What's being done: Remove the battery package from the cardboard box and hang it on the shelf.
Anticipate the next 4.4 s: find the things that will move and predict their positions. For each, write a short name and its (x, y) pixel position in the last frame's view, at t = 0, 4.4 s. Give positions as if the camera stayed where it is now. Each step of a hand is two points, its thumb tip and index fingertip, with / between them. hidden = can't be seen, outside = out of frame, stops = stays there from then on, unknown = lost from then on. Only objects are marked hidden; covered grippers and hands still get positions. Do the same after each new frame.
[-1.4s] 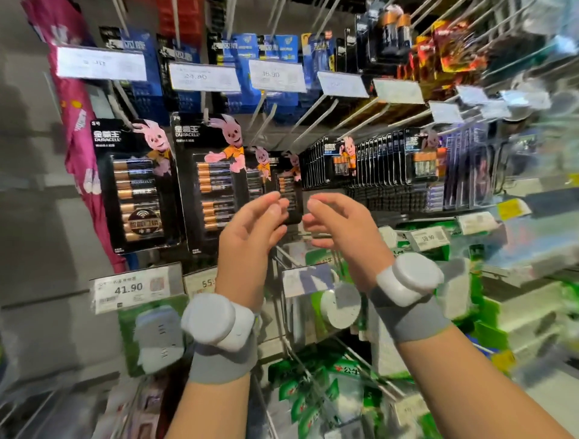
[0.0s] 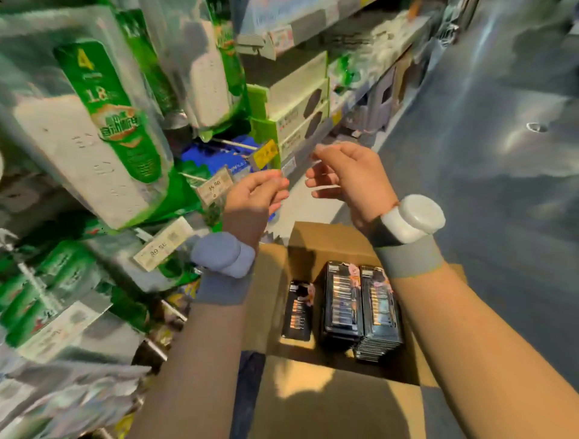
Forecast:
black Duracell AAA battery pack: (299, 310) (307, 298)
left hand: (279, 179)/(281, 174) (297, 301)/(294, 311)
right hand: (314, 150)/(312, 158) (314, 295)/(318, 295)

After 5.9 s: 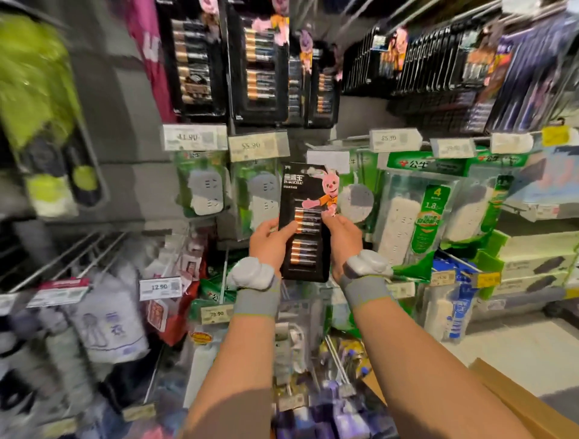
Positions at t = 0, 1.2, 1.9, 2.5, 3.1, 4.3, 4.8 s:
black Duracell AAA battery pack: (306, 222) (255, 53) (260, 44) (259, 47) (260, 40) (295, 73) hidden
left hand: (296, 223)/(291, 219) (246, 60)/(245, 56) (246, 38)/(235, 33) (245, 52)/(228, 45) (228, 55)/(224, 53) (450, 202)/(453, 208) (506, 265)/(512, 275)
right hand: (317, 213)/(314, 220) (276, 43)/(274, 67) (279, 18)/(283, 55) (282, 28)/(295, 56) (296, 57)/(302, 79) (506, 196)/(507, 210) (570, 268)/(571, 279)

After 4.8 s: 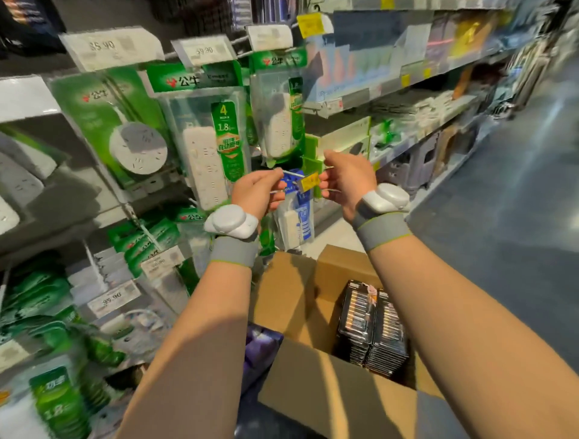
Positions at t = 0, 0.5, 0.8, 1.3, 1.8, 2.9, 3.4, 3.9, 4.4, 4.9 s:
black Duracell AA battery pack: hidden hidden hidden hidden hidden (363, 300) (357, 308) (358, 309) (335, 301) (334, 305)
black Duracell AA battery pack: hidden (357, 309) (357, 309) (357, 309) (358, 311) (338, 305) (323, 313) (320, 314) (318, 299) (321, 289)
left hand: (281, 172)/(284, 180) (311, 216)/(311, 221) (319, 232)/(322, 234) (334, 267)/(335, 269) (340, 303)/(342, 303) (344, 303)/(339, 309) (328, 304)/(324, 306) (326, 304)/(319, 307) (325, 286)/(328, 304) (328, 290)/(331, 302)
right hand: (326, 156)/(326, 166) (354, 211)/(352, 218) (358, 228)/(357, 234) (364, 268)/(365, 272) (359, 310)/(372, 313) (351, 305)/(350, 311) (342, 314)/(369, 322) (346, 313)/(370, 321) (327, 307)/(345, 311) (345, 306)/(352, 311)

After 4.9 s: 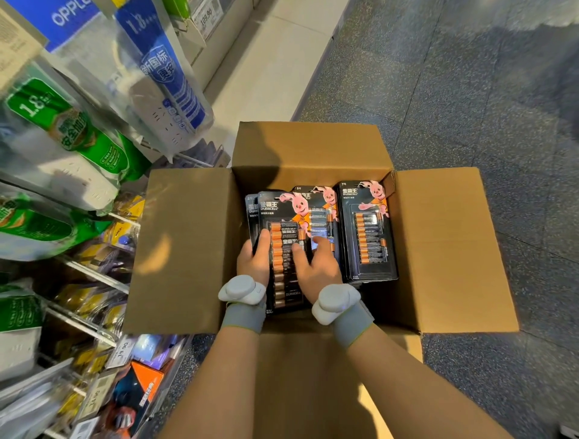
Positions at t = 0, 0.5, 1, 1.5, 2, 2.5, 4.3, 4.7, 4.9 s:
black Duracell AA battery pack: (318, 224) (318, 224) (316, 230) (311, 234) (283, 247) (286, 253) (265, 265) (251, 255) (223, 279)
black Duracell AA battery pack: (283, 250) (278, 258) (266, 258) (266, 263) (253, 250) (251, 240) hidden hidden hidden
left hand: (265, 227)/(274, 237) (274, 229)/(280, 240) (271, 240)/(255, 240) (270, 246)/(258, 247) (257, 237)/(260, 245) (255, 228)/(270, 244) (212, 232)/(221, 233) (187, 222)/(198, 214) (98, 265)/(133, 239)
right hand: (299, 244)/(310, 240) (304, 244)/(301, 254) (304, 243)/(338, 230) (303, 246)/(331, 228) (277, 264)/(300, 245) (310, 239)/(306, 245) (259, 227)/(274, 212) (229, 219)/(245, 209) (170, 257)/(193, 228)

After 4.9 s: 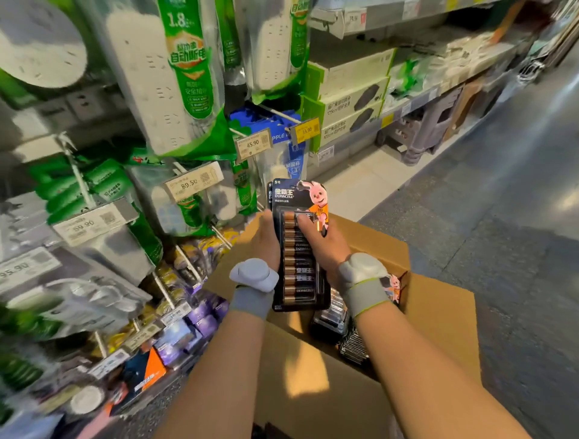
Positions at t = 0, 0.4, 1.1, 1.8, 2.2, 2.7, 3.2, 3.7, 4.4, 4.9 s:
black Duracell AA battery pack: (300, 245) (245, 232) hidden hidden hidden hidden hidden hidden hidden hidden
left hand: (267, 214)/(267, 221) (193, 187)/(206, 186) unknown
right hand: (297, 217)/(300, 220) (223, 185)/(235, 184) unknown

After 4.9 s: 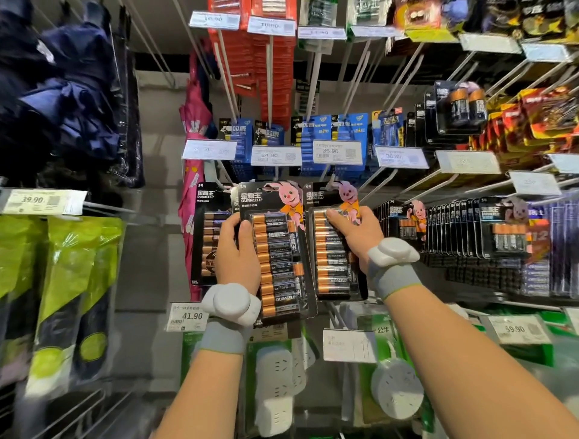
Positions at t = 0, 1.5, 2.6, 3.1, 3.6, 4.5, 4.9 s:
black Duracell AA battery pack: (334, 241) (328, 247) hidden (323, 249) (323, 249) hidden hidden
black Duracell AA battery pack: (275, 251) (283, 252) (277, 258) (280, 259) (283, 258) (321, 264) (342, 238)
left hand: (243, 222)/(243, 212) (255, 223)/(255, 214) (249, 227)/(253, 218) (251, 228)/(255, 218) (253, 229)/(254, 219) (275, 233)/(260, 221) (271, 232)/(256, 220)
right hand: (325, 208)/(338, 219) (325, 259)/(333, 260) unknown

